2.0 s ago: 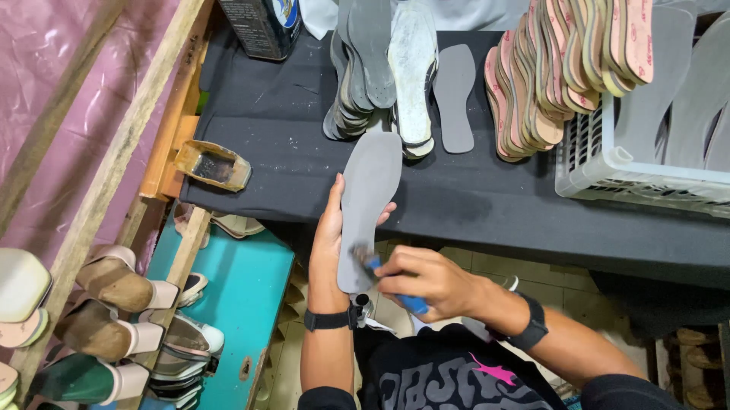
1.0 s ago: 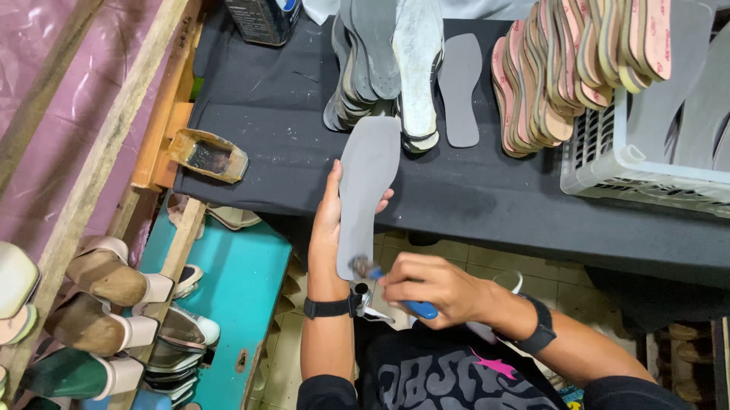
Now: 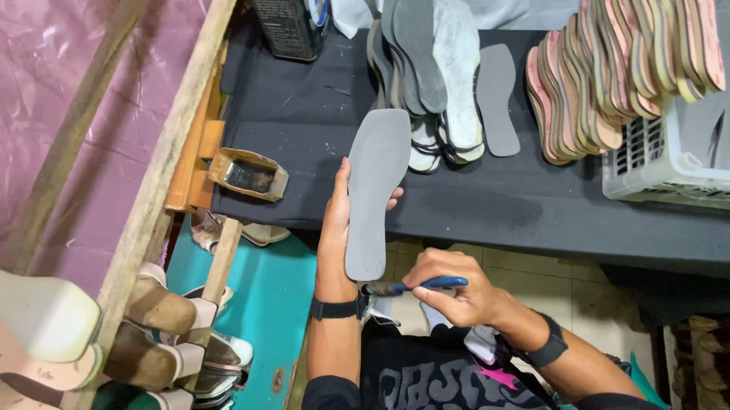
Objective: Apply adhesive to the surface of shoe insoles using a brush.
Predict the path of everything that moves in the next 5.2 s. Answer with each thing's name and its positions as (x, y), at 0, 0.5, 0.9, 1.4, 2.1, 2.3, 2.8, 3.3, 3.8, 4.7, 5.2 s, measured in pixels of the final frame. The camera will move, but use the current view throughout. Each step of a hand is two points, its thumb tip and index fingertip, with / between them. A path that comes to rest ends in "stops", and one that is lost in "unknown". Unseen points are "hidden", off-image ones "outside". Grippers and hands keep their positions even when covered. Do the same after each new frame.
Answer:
gray insole: (373, 194) (353, 199) (331, 203) (342, 220) (332, 219) (330, 209) (337, 206) (334, 194) (328, 192) (380, 189) (427, 211)
blue-handled glue brush: (416, 286) (366, 202) (341, 236) (346, 181) (352, 208) (333, 235) (334, 234) (342, 225) (334, 232) (409, 250) (486, 215)
left hand: (343, 159)/(382, 161) (331, 165)/(377, 178) (306, 167)/(352, 165) (325, 177)/(362, 185) (299, 166)/(361, 175) (304, 160)/(355, 163) (311, 155)/(364, 164) (308, 143)/(366, 154) (302, 141)/(361, 154) (358, 139)/(414, 154) (406, 161)/(455, 174)
right hand: (418, 290)/(412, 284) (363, 213)/(360, 204) (340, 246)/(337, 241) (347, 190)/(340, 180) (350, 219)/(349, 212) (336, 249)/(327, 241) (335, 245)/(329, 237) (339, 235)/(338, 228) (327, 242)/(325, 234) (402, 261)/(403, 254) (487, 227)/(486, 211)

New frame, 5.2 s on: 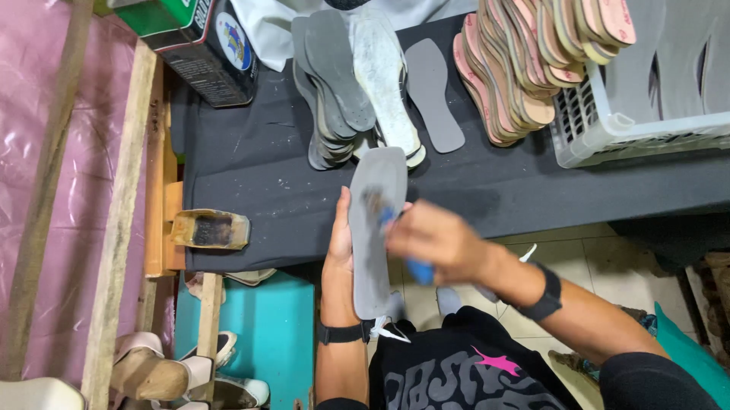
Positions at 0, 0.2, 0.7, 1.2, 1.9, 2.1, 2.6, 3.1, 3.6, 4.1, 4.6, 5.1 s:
gray insole: (373, 231) (384, 234) (398, 246) (405, 248) (424, 243) (420, 242) (428, 237) (424, 235) (421, 236) (402, 243) (366, 245) (343, 257)
blue-handled glue brush: (399, 237) (422, 246) (445, 247) (456, 247) (501, 195) (483, 246) (497, 234) (504, 216) (506, 208) (465, 199) (411, 192) (348, 216)
left hand: (340, 189)/(392, 189) (351, 194)/(404, 196) (366, 207)/(411, 208) (377, 204)/(424, 209) (398, 198)/(448, 207) (393, 194)/(441, 201) (407, 190)/(451, 198) (400, 188)/(444, 204) (396, 189)/(445, 200) (380, 196)/(430, 206) (341, 198)/(392, 204) (324, 210)/(369, 222)
right hand: (405, 248)/(397, 234) (420, 256)/(416, 250) (445, 258)/(440, 249) (458, 256)/(455, 247) (491, 208)/(493, 197) (482, 255)/(478, 246) (495, 237)/(495, 228) (498, 225)/(500, 216) (498, 217)/(500, 207) (460, 206)/(464, 196) (406, 198)/(404, 190) (343, 222)/(341, 214)

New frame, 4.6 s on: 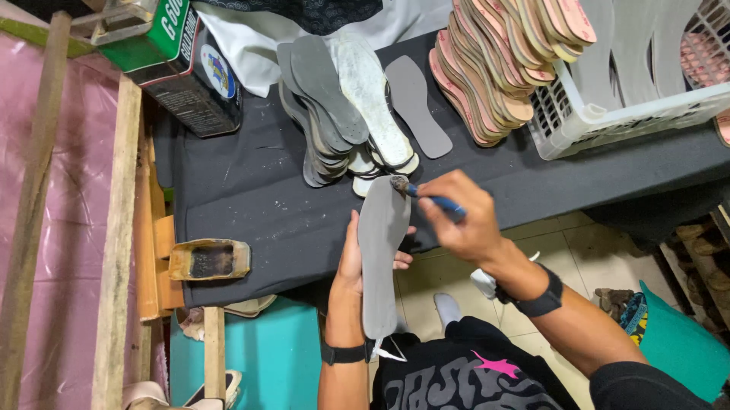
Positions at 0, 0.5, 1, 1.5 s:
gray insole: (380, 255) (357, 270) (327, 285) (300, 308)
blue-handled glue brush: (428, 197) (370, 226) (332, 266) (297, 295)
left hand: (351, 212)/(400, 213) (333, 226)/(378, 233) (299, 241)/(346, 246) (263, 269)/(317, 264)
right hand: (423, 203)/(422, 196) (365, 233)/(363, 224) (329, 276)/(324, 270) (298, 305)/(290, 302)

